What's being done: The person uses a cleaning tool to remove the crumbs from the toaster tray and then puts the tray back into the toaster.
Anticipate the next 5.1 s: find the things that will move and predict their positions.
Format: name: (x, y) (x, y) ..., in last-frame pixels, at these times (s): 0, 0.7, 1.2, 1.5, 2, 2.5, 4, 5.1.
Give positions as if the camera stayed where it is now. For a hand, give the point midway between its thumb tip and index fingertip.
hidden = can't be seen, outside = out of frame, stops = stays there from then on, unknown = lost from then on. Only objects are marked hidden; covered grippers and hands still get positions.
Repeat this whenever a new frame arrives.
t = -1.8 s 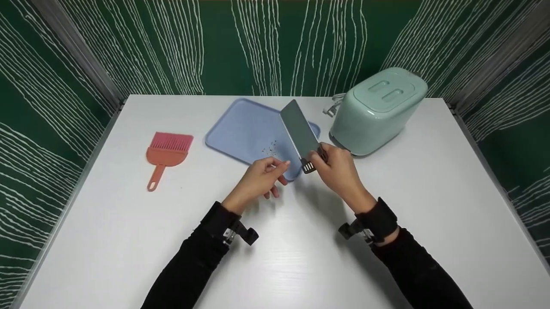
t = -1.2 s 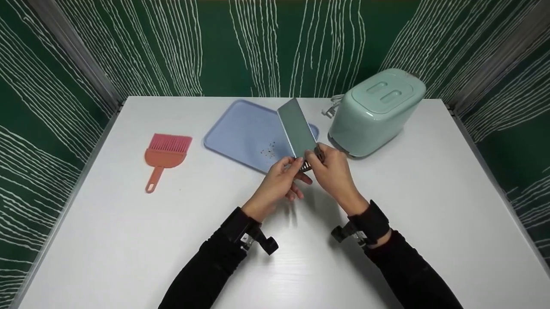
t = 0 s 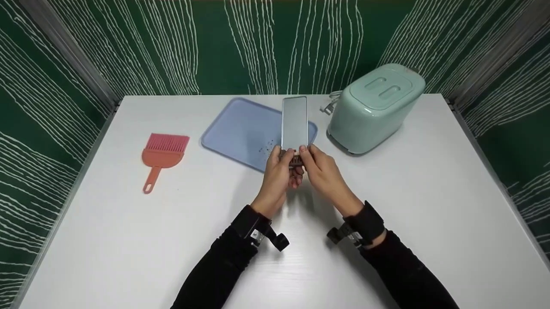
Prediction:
metal toaster crumb tray: (295, 129) (302, 148) (309, 158) (315, 160) (322, 161) (325, 160) (332, 152) (331, 151)
left hand: (303, 152) (303, 159) (307, 166) (312, 168) (319, 172) (322, 170) (330, 158) (328, 158)
right hand: (313, 153) (365, 126) (386, 107) (377, 105) stops

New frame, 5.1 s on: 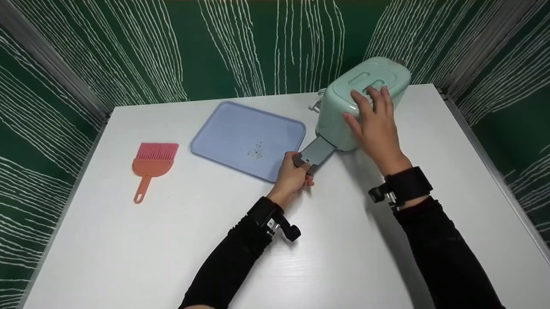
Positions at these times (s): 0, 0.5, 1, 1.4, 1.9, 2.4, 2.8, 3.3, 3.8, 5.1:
left hand: (316, 157) (317, 153) (320, 149) (325, 149) (333, 151) (335, 149) (338, 147) stops

